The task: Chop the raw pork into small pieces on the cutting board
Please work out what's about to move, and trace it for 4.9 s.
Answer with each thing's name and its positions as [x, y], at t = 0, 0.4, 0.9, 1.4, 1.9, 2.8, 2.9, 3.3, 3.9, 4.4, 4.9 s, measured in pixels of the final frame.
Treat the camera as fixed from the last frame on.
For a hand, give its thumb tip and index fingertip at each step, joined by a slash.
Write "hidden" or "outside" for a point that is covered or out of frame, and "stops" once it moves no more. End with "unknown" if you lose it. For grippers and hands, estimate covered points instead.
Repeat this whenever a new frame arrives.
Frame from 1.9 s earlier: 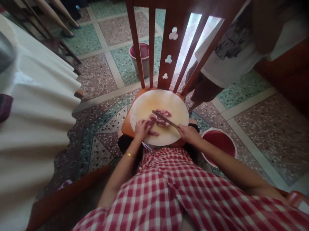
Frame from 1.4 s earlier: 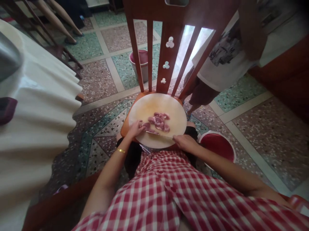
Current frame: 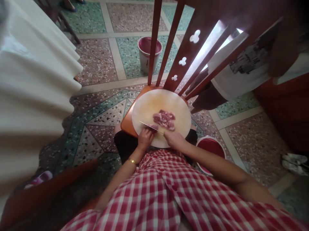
steel kitchen cleaver: [154, 128] [153, 127] [188, 124] [157, 111] [174, 114] [174, 127] [173, 127] [174, 127] [174, 130] [171, 132] [164, 126]
pile of raw pork chunks: [165, 119] [165, 119] [164, 118] [151, 115] [151, 109] stops
left hand: [153, 133]/[156, 129] [154, 133]/[155, 130] [168, 133]/[172, 127] [149, 112]/[145, 102] [155, 106]/[153, 104] [154, 132]/[156, 123] [154, 134]/[155, 126] [147, 118]/[146, 114] [164, 132]/[166, 128] stops
right hand: [165, 136]/[164, 135] [164, 134]/[161, 130] [191, 135]/[186, 136] [162, 122]/[161, 122] [180, 124]/[178, 126] [181, 139]/[179, 140] [180, 139]/[179, 140] [181, 139]/[179, 139] [182, 143]/[181, 143] [183, 147]/[180, 146] [175, 139]/[172, 137]

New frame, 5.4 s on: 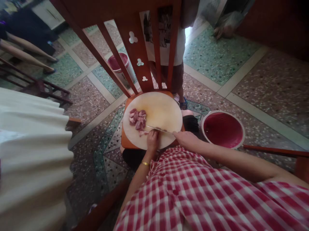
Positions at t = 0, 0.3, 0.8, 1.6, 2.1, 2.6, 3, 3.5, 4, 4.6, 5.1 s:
steel kitchen cleaver: [161, 130] [154, 128] [159, 128] [157, 126] [149, 128] [159, 130] [149, 129] [157, 129] [149, 129] [157, 129] [159, 129]
right hand: [177, 138]/[174, 136] [167, 136]/[163, 131] [174, 134]/[171, 130] [173, 131]/[168, 127] [166, 132]/[160, 129] [174, 135]/[171, 133] [166, 133]/[160, 130] [173, 133]/[171, 131] [166, 133]/[162, 131] [172, 135]/[170, 133] [174, 133]/[171, 131]

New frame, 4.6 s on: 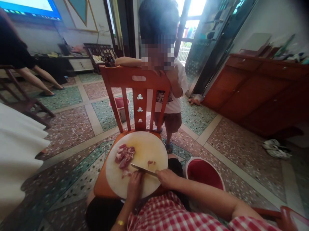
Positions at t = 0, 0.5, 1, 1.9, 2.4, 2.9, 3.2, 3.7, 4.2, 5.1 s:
steel kitchen cleaver: [145, 170] [146, 170] [140, 169] [135, 169] [149, 169] [134, 170] [147, 164] [141, 169] [148, 164] [143, 172]
left hand: [140, 176]/[144, 172] [139, 176]/[143, 172] [138, 176]/[143, 172] [134, 180]/[140, 173] [141, 177]/[144, 173] stops
right hand: [159, 179]/[157, 176] [161, 176]/[158, 174] [155, 179]/[150, 174] [151, 179]/[147, 176] [163, 178]/[161, 176] [151, 177]/[145, 171] [162, 172]/[158, 169] [155, 178]/[151, 174] [161, 172]/[159, 170] [158, 180]/[156, 176]

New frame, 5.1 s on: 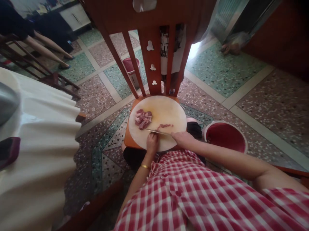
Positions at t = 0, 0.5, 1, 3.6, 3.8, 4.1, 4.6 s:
steel kitchen cleaver: [160, 132] [157, 130] [155, 132] hidden [145, 130] [158, 132] [153, 131]
left hand: [158, 135]/[159, 132] [157, 136]/[159, 132] [156, 135]/[158, 131] [150, 136]/[155, 134] unknown
right hand: [175, 139]/[173, 136] [172, 135]/[168, 133] [170, 138]/[166, 136] unknown

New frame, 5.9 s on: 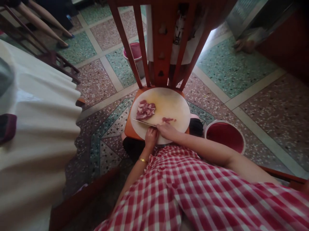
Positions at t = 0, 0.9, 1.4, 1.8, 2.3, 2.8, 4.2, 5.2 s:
steel kitchen cleaver: [146, 123] [151, 122] [166, 123] [150, 124] [167, 121] [156, 127] [148, 126] [159, 125]
right hand: [162, 130]/[159, 128] [167, 130]/[163, 127] [179, 132]/[179, 132] [165, 132]/[162, 130] [178, 130]/[179, 130] [171, 134]/[169, 133] [163, 132]/[159, 128] [174, 134]/[169, 131]

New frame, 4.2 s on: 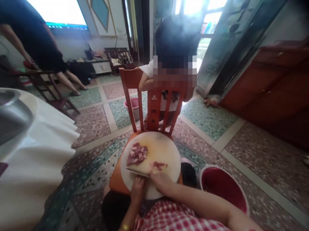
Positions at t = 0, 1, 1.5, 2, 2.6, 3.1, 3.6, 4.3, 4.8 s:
steel kitchen cleaver: [139, 173] [151, 171] [151, 171] [154, 169] [153, 172] [151, 171] [155, 169] [155, 171] [155, 169]
small piece of raw pork: [141, 178] [144, 172] [143, 174] [149, 172] [147, 174] [148, 174] [150, 172] stops
left hand: [143, 179]/[148, 176] [145, 178]/[147, 174] [143, 181]/[146, 174] [148, 172]/[150, 167] [152, 178]/[154, 175] [152, 178]/[153, 176] [152, 177]/[153, 172] [152, 177]/[153, 175] [151, 176]/[153, 172]
right hand: [155, 180]/[151, 175] [167, 183]/[162, 178] [166, 181]/[162, 177] [166, 178]/[163, 174] [168, 183]/[167, 180] [166, 179]/[163, 176] [167, 176]/[165, 174] [169, 180]/[165, 176] [169, 176]/[166, 175]

